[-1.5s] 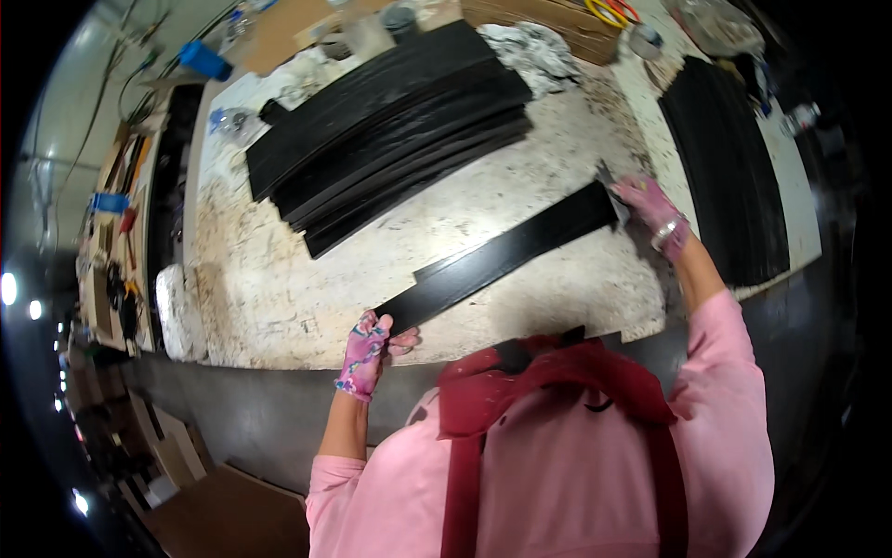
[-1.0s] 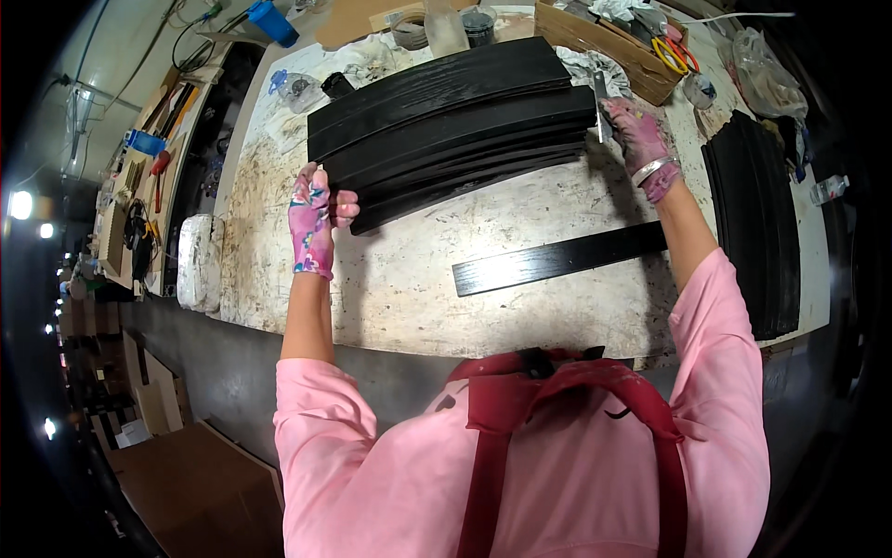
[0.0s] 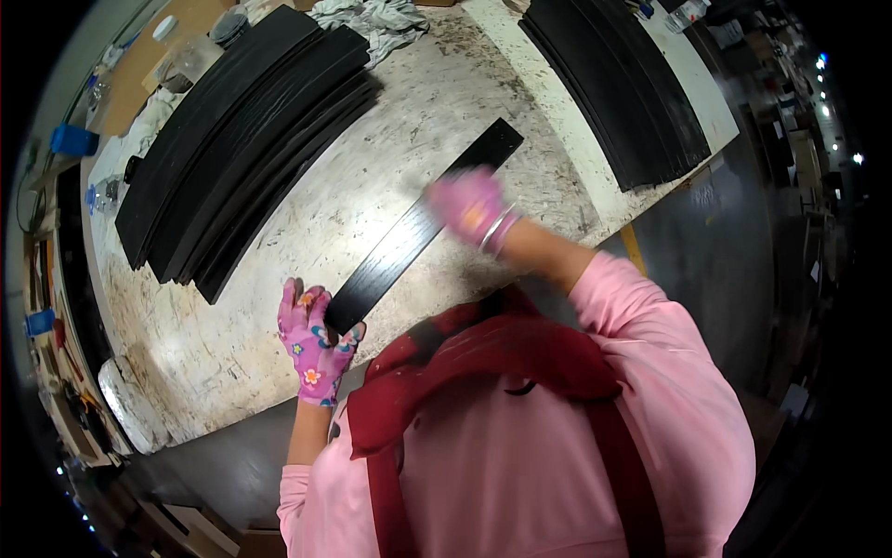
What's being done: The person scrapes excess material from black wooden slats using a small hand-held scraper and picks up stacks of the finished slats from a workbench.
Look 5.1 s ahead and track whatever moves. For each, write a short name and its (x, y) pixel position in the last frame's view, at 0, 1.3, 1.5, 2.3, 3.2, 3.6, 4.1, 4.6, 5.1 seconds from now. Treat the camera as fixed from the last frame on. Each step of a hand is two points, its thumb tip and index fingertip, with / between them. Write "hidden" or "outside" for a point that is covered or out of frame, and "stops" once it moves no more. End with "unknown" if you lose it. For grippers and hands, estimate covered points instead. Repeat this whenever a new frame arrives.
small metal scraper: (421, 190) (396, 196) (497, 87) (347, 297) (356, 249) (414, 157) (501, 105) (505, 142) (381, 35)
black wooden slat: (420, 225) (399, 240) (405, 233) (394, 227) (411, 208) (409, 227) (393, 227) (383, 241) (223, 133)
left hand: (358, 322)/(328, 295) (320, 318)/(349, 338) (314, 322)/(356, 315) (313, 306)/(352, 294) (334, 310)/(346, 301) (322, 337)/(336, 326) (303, 344)/(289, 325) (320, 339)/(292, 300) (180, 254)/(150, 215)
right hand: (448, 197)/(459, 200) (435, 173)/(440, 174) (494, 102)/(497, 105) (380, 312)/(380, 300) (387, 250)/(394, 241) (444, 148)/(449, 151) (502, 121)/(507, 127) (506, 139)/(507, 146) (376, 36)/(378, 38)

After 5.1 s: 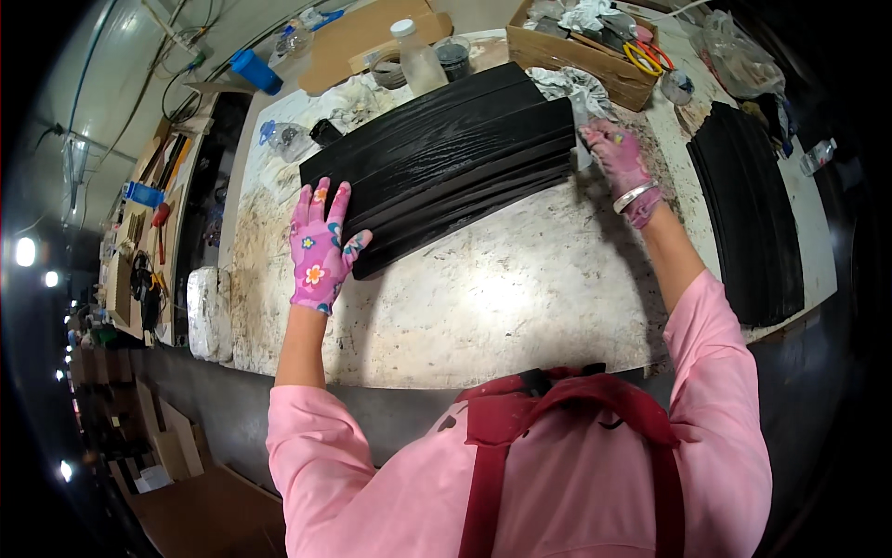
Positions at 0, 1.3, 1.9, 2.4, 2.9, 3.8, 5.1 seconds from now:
small metal scraper: (581, 126) (725, 349) (714, 355) hidden hidden hidden hidden
stack of black wooden slats: (734, 216) (734, 216) (718, 228) (716, 251) (713, 252) (636, 329) (577, 297)
left hand: (356, 229)/(343, 185) (672, 111)/(662, 113) (652, 138)/(665, 138) (657, 149)/(658, 155) (665, 171)/(678, 169) (538, 213)/(552, 218) (479, 355)/(479, 300)
right hand: (579, 127)/(577, 127) (725, 359)/(724, 346) (720, 354)/(717, 347) (735, 383)/(733, 369) (739, 381)/(736, 364) (727, 395)/(732, 376) (676, 261)/(676, 261)

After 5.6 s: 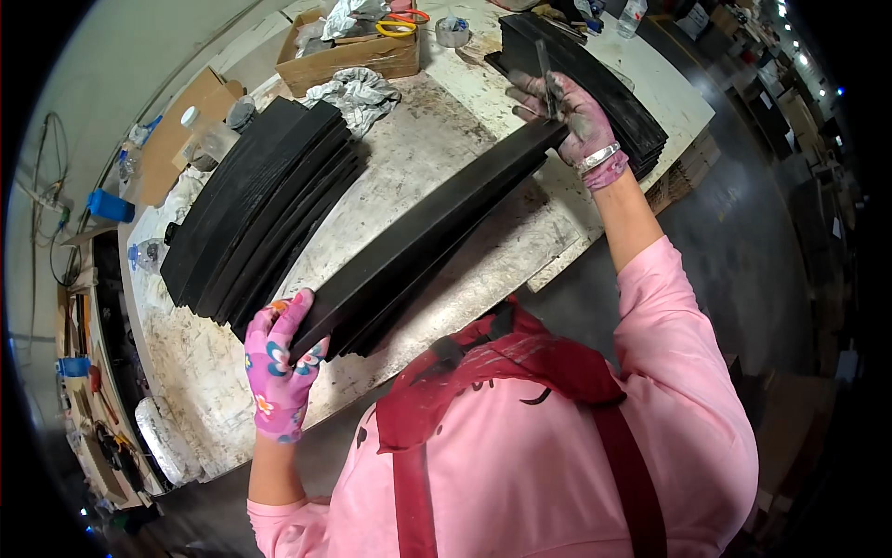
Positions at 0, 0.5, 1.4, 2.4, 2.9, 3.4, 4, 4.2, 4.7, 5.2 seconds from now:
small metal scraper: (545, 77) (522, 88) (331, 303) (328, 328) (335, 350) (332, 321) (374, 277) (389, 262) (425, 226) (433, 219)
stack of black wooden slats: (435, 254) (435, 254) (435, 238) (441, 234) (442, 237) (451, 230) (435, 245) stops
black wooden slat: (422, 223) (425, 246) (417, 240) (420, 238) (419, 239) (423, 232) (426, 236) (421, 240) (426, 245) (418, 242)
left hand: (321, 337)/(305, 296) (311, 329)/(291, 300) (366, 345)/(320, 304) (367, 348)/(322, 300) (367, 348)/(322, 299) (366, 345)/(319, 298) (342, 341)/(312, 302) (357, 338)/(313, 302) (354, 337)/(316, 302) (359, 332)/(318, 299)
right hand: (553, 79)/(543, 76) (522, 98)/(525, 109) (368, 308)/(367, 303) (365, 331)/(360, 328) (366, 337)/(365, 333) (371, 319)/(368, 311) (454, 244)/(457, 236) (522, 170)/(528, 177) (459, 228)/(459, 224) (461, 235)/(467, 230)

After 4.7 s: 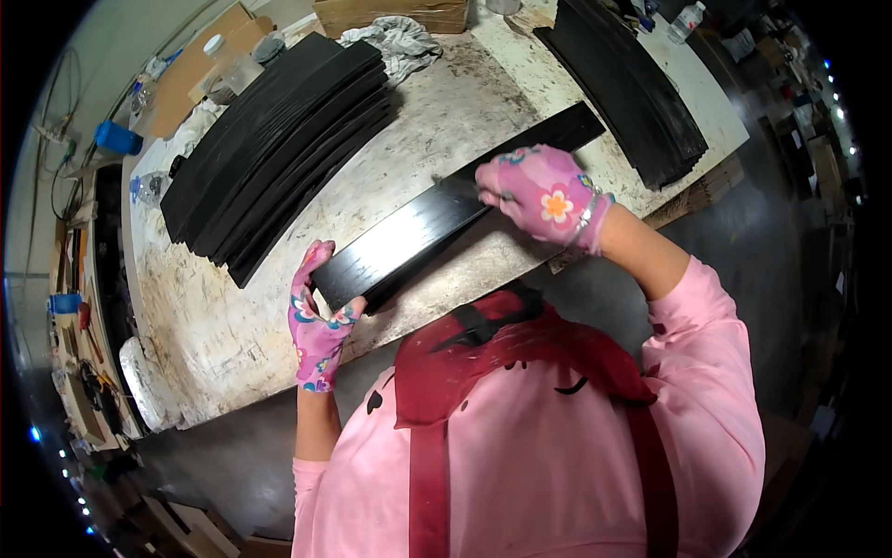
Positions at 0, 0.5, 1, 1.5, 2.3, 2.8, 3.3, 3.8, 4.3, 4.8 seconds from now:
small metal scraper: (456, 184) (465, 178) (474, 181) (543, 129) (606, 94) (651, 106) (535, 104) (510, 126) (488, 174) (594, 144)
black wooden slat: (452, 205) (445, 201) (449, 195) (452, 190) (484, 177) (456, 137) (465, 28) (462, 54) (477, 43) (212, 109)
right hand: (492, 192)/(492, 188) (494, 200)/(500, 196) (498, 209)/(510, 208) (561, 160)/(566, 159) (606, 106)/(609, 118) (646, 118)/(635, 118) (544, 142)/(557, 129) (517, 172)/(517, 158) (502, 202)/(510, 195) (594, 163)/(591, 169)

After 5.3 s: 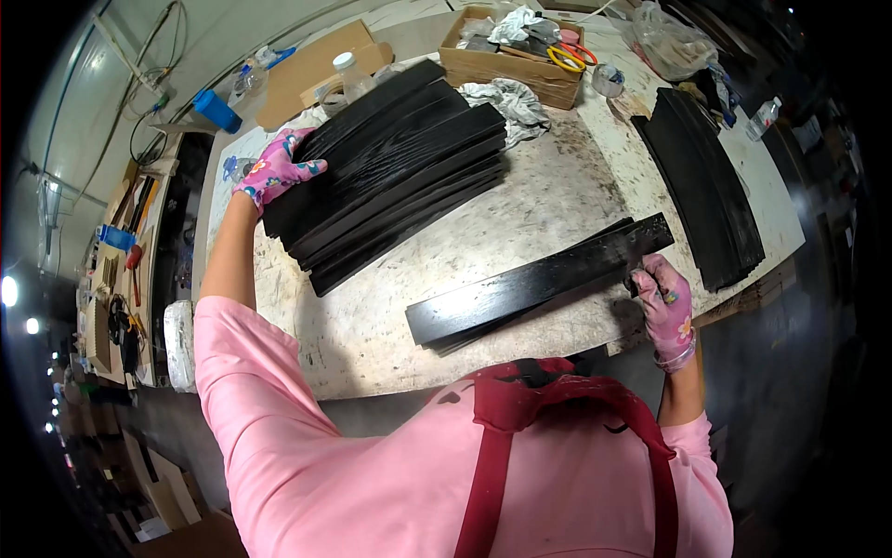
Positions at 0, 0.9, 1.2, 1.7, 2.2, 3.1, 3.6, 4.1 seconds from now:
small metal scraper: (634, 283) (422, 331) (408, 333) hidden hidden (671, 167) (560, 173) (589, 159)
black wooden slat: (544, 276) (543, 274) (540, 274) (536, 277) (521, 269) (522, 210) (528, 209) (542, 216)
left hand: (326, 165)/(316, 130) (442, 345)/(421, 293) (439, 348)/(421, 294) (441, 343)/(417, 295) (423, 340)/(401, 292) (392, 215)/(405, 225) (463, 208)/(469, 229) (465, 218)/(460, 238)
right hand: (639, 273)/(638, 268) (468, 332)/(469, 325) (447, 340)/(446, 332) (586, 262)/(588, 262) (645, 228)/(646, 229) (674, 165)/(669, 163) (572, 188)/(575, 192) (602, 177)/(604, 175)

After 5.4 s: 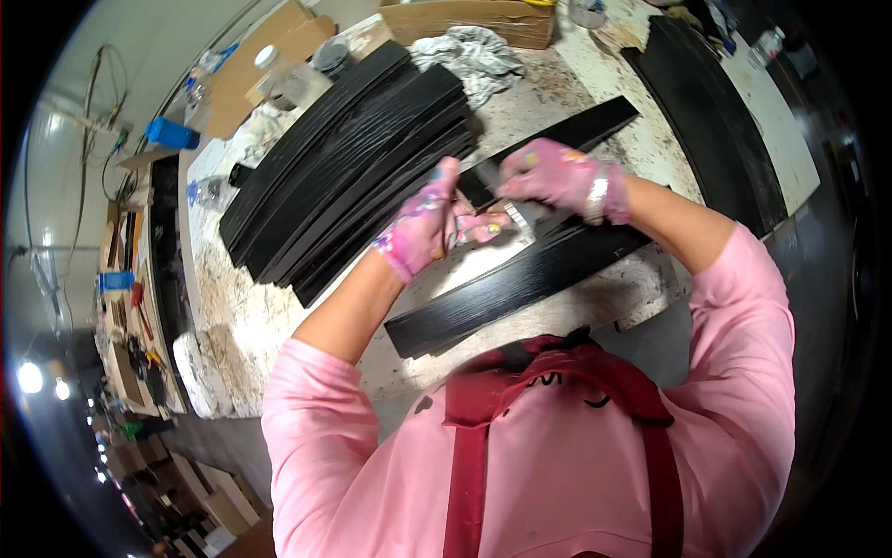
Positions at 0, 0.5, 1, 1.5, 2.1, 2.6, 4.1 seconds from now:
small metal scraper: (489, 179) (689, 81) (690, 117) (729, 156) (569, 240) hidden (636, 176)
stack of black wooden slats: (527, 279) (527, 279) (527, 279) (527, 279) (528, 279) (535, 274) (544, 295)
black wooden slat: (555, 141) (379, 132) (321, 154) (337, 147) (333, 162) stops
black wooden slat: (527, 276) (527, 276) (527, 276) (527, 276) (526, 271) (538, 260) (512, 232)
left hand: (442, 161)/(479, 199) (237, 231)/(268, 225) (234, 251)/(196, 234) (299, 202)/(272, 144) (422, 355)/(391, 301) (439, 346)/(407, 295) (392, 282)/(431, 301)
right hand: (499, 194)/(515, 202) (702, 97)/(689, 83) (703, 130)/(691, 115) (731, 169)/(724, 152) (589, 269)/(592, 260) (470, 328)/(477, 320) (639, 207)/(636, 209)

